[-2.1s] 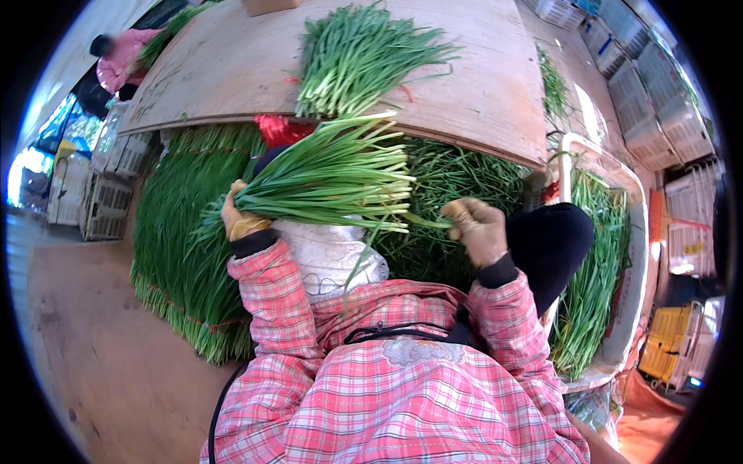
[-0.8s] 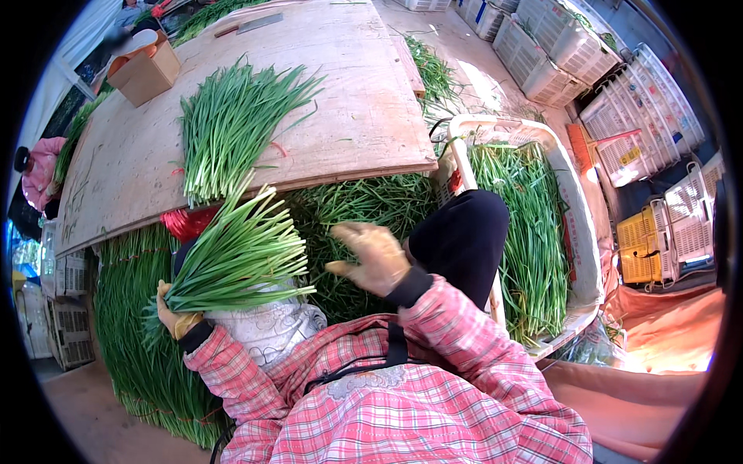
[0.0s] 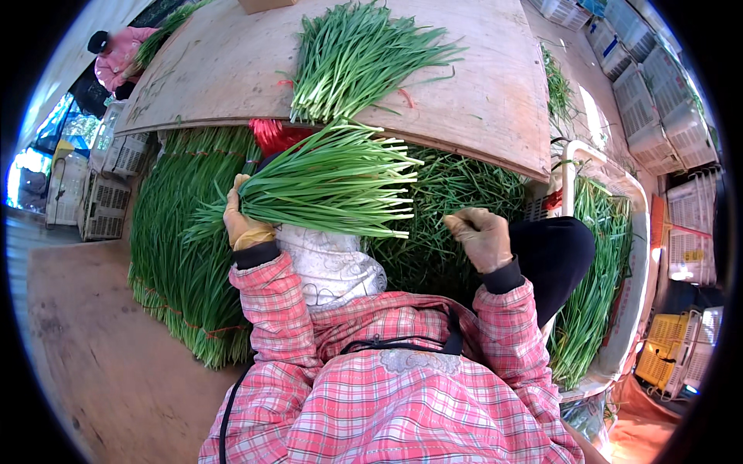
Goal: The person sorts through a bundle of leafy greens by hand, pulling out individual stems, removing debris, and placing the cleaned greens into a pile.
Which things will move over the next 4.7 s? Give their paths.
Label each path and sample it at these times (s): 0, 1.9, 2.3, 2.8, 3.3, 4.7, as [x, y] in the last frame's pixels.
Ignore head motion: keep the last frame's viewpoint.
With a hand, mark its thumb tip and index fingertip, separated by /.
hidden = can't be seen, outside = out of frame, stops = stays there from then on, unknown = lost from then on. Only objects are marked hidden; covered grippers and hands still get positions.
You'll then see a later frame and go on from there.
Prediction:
bunch of green garlic chives: [319, 189] [305, 194] stops
left hand: [230, 190]/[238, 176] [243, 195]/[237, 191] [226, 197]/[234, 182] [229, 195]/[237, 181] [228, 195]/[237, 181] [224, 204]/[231, 188]
right hand: [451, 218]/[449, 212] [467, 196]/[454, 194] [418, 217]/[421, 214] [392, 188]/[392, 185] [334, 207]/[333, 200] [494, 219]/[493, 212]

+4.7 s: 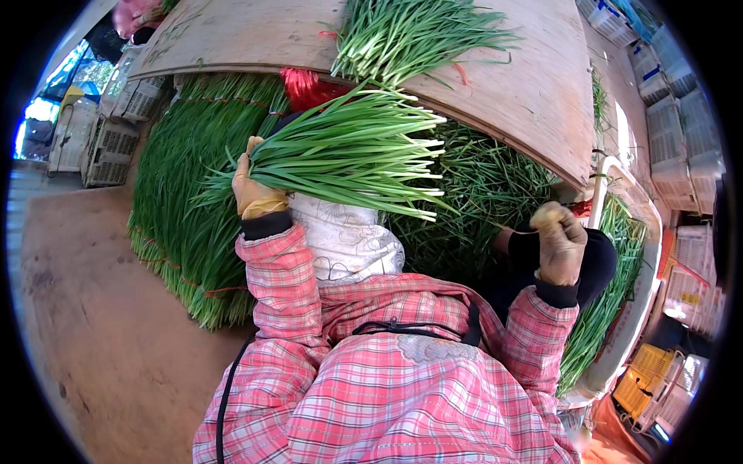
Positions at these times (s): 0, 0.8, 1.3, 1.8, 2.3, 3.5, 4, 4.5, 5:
right hand: [535, 219]/[534, 211] [450, 211]/[460, 211] [377, 190]/[384, 189] [381, 198]/[371, 187] [438, 210]/[443, 203] [438, 198]/[434, 200] [422, 220]/[414, 220] [422, 226]/[427, 204] [472, 209]/[474, 208]

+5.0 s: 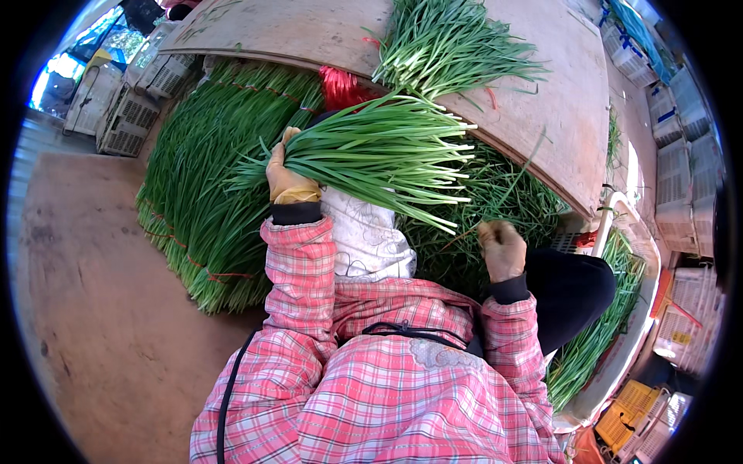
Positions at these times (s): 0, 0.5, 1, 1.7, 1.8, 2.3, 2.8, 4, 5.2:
bunch of green garlic chives: [366, 151] [363, 148] [356, 151] [382, 159] [377, 160] [369, 158] [366, 166] [366, 169] [366, 176]
left hand: [275, 144]/[287, 130] [281, 141]/[292, 127] [282, 140]/[296, 126] [288, 140]/[302, 128] [285, 141]/[297, 129] [281, 140]/[294, 129] [284, 139]/[298, 127] [275, 140]/[284, 126] [274, 141]/[281, 126]
right hand: [486, 226]/[488, 225] [401, 170]/[399, 152] [378, 167]/[378, 151] [582, 189]/[576, 180] [602, 197]/[594, 189] [452, 159]/[451, 136] [444, 187]/[446, 171] [449, 197]/[449, 188] [461, 190]/[455, 182]

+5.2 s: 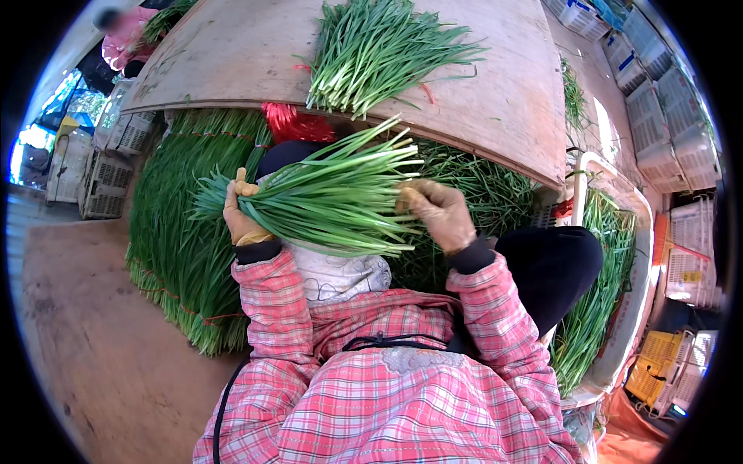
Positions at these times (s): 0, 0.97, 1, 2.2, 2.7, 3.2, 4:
bunch of green garlic chives: [325, 200] [328, 204] [327, 205] [324, 215] [321, 213] [326, 206] [319, 228]
left hand: [232, 185]/[237, 169] [232, 184]/[241, 170] [232, 184]/[240, 171] [228, 184]/[240, 168] [228, 182]/[240, 170] [230, 183]/[239, 169] [219, 192]/[230, 187]
right hand: [410, 195]/[404, 188] [418, 181]/[416, 177] [430, 182]/[429, 178] [422, 184]/[419, 186] [420, 184]/[421, 169] [406, 267]/[403, 258] [424, 247]/[428, 245]

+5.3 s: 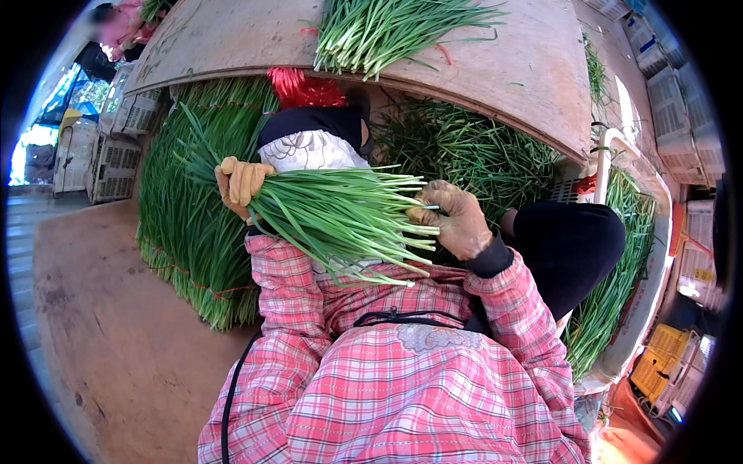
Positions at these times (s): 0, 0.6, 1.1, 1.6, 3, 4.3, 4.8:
bunch of green garlic chives: [327, 212] [323, 226] [329, 225] [383, 149] [472, 122] [445, 135] [430, 143]
left hand: [220, 167]/[228, 183] [221, 174]/[228, 189] [225, 164]/[231, 178] [376, 41]/[393, 54] [439, 167]/[449, 176] [409, 242]/[425, 212] [391, 246]/[405, 221]
right hand: [412, 215]/[414, 205] [426, 199]/[433, 178] [422, 192]/[423, 165] [423, 224]/[390, 152] [458, 177]/[458, 169] [502, 187]/[505, 182] [490, 184]/[494, 167]

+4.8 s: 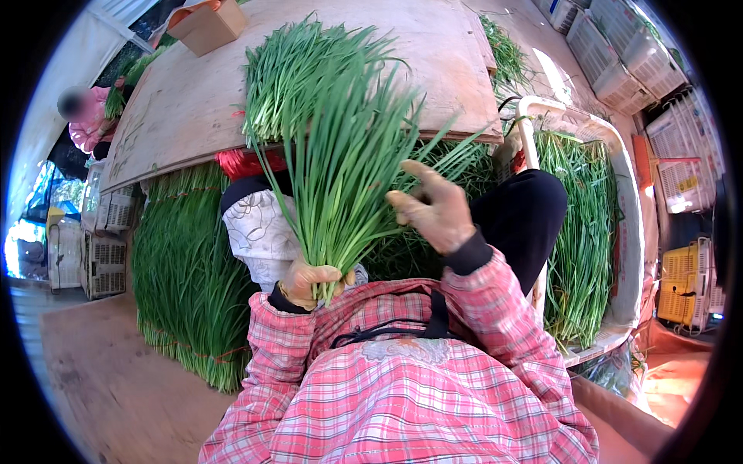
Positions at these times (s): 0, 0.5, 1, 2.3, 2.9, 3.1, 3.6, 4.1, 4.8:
bunch of green garlic chives: [346, 180] [332, 183] [318, 189] [328, 201] [316, 205] [312, 205] [302, 209] [311, 207] [298, 151]
left hand: [337, 273]/[347, 250] [326, 266]/[339, 244] [317, 274]/[329, 245] [309, 307]/[313, 270] [300, 307]/[303, 268] [303, 310]/[304, 270] [285, 316]/[290, 276] [289, 318]/[293, 277] [287, 266]/[284, 225]
right hand: [401, 195]/[405, 179] [458, 221]/[459, 209] [415, 237]/[415, 206] [421, 192]/[423, 177] [419, 218]/[430, 213] [371, 183]/[377, 162] [442, 195]/[446, 188] [428, 154]/[425, 137] [460, 100]/[452, 101]

